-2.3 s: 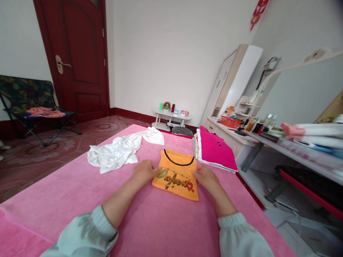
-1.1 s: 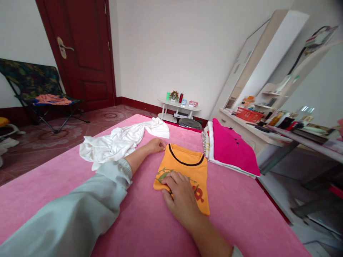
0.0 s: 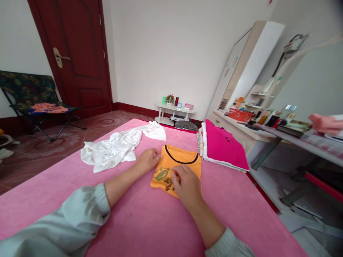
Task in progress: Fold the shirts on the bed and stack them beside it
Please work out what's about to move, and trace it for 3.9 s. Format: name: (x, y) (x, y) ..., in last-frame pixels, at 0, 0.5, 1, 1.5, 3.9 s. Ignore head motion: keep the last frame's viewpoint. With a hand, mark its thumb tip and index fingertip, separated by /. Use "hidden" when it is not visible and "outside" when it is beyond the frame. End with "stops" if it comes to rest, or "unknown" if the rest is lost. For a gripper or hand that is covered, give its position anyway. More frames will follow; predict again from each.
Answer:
orange printed T-shirt: (178, 168) (180, 173) (185, 167) (186, 173) (221, 140)
left hand: (160, 156)/(159, 155) (166, 171)/(170, 159) (185, 190)/(194, 192) (168, 157)/(168, 162) (185, 178)/(190, 179)
right hand: (175, 173)/(174, 172) (192, 174)/(194, 163) (185, 166)/(185, 164) (199, 161)/(198, 159) (218, 123)/(223, 125)

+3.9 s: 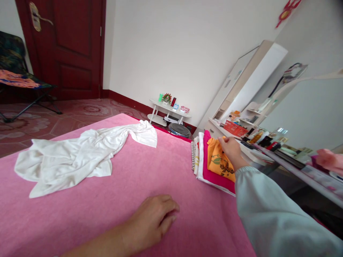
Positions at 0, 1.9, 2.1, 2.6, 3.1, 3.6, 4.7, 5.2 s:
orange printed T-shirt: (220, 158) (220, 159) (216, 155) (221, 156) (219, 158) (221, 157) (226, 163) (226, 163)
left hand: (175, 217)/(182, 218) (168, 219)/(172, 225) (168, 218)/(172, 224) (168, 217)/(173, 224) (168, 217)/(173, 225) (168, 216)/(174, 224) (162, 220)/(170, 228) (161, 204)/(168, 206)
right hand: (219, 138)/(224, 140) (222, 144)/(221, 140) (215, 141)/(215, 135) (206, 152)/(205, 147) (239, 183)/(232, 166) (236, 183)/(226, 175) (171, 201)/(161, 199) (169, 199)/(162, 193)

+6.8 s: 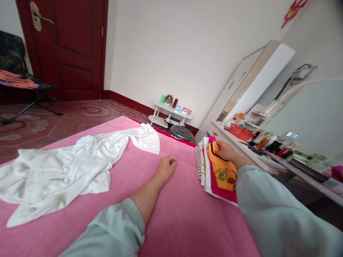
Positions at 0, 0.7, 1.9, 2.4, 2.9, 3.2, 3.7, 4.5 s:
orange printed T-shirt: (223, 168) (230, 174) (233, 176) (224, 167) (221, 165) (224, 166) (231, 167) hidden
left hand: (175, 163)/(178, 161) (176, 164)/(179, 164) (175, 165)/(179, 165) (176, 165)/(179, 165) (176, 165)/(179, 165) (175, 165)/(179, 165) (176, 165)/(179, 165) (174, 200)/(177, 189)
right hand: (217, 152)/(213, 146) (233, 169)/(226, 155) (241, 166)/(242, 166) (224, 162)/(222, 160) (220, 150)/(221, 146) (223, 149)/(229, 145) (208, 163)/(212, 154) (174, 223)/(175, 200)

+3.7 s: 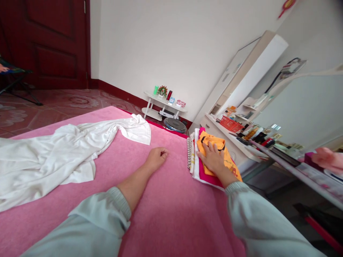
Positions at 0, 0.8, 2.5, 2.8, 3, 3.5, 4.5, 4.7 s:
white shirt: (64, 154) (64, 154) (203, 186) outside hidden (136, 198) (168, 215) outside
left hand: (166, 154)/(170, 154) (162, 186)/(167, 177) (144, 184)/(149, 156) outside/(199, 204) unknown
right hand: (198, 152)/(203, 143) (161, 207)/(163, 187) (250, 211)/(241, 185) unknown

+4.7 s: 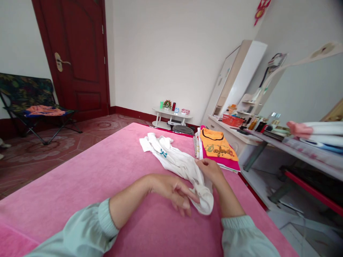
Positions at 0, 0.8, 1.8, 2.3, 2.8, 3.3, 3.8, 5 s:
white shirt: (181, 166) (181, 165) (166, 180) (169, 177) (178, 191) (178, 187) (183, 177) (172, 170)
left hand: (190, 205)/(199, 205) (166, 154)/(163, 150) (156, 160)/(161, 150) (141, 152)/(143, 150) (184, 178)/(189, 174) (164, 172)/(161, 162) (151, 145)/(153, 145) (151, 142)/(151, 137)

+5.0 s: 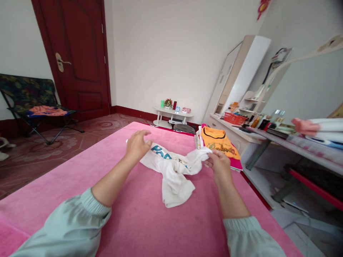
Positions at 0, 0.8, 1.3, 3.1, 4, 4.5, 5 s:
white shirt: (173, 168) (154, 186) (167, 191) (167, 173) (165, 166) (163, 157) (167, 153)
left hand: (151, 140)/(151, 135) (157, 162)/(157, 158) (176, 157)/(176, 156) (156, 153)/(149, 150) (145, 136)/(145, 129) (154, 149)/(153, 150) (141, 189)/(152, 179)
right hand: (207, 152)/(211, 151) (181, 161)/(180, 161) (188, 164)/(186, 161) unknown

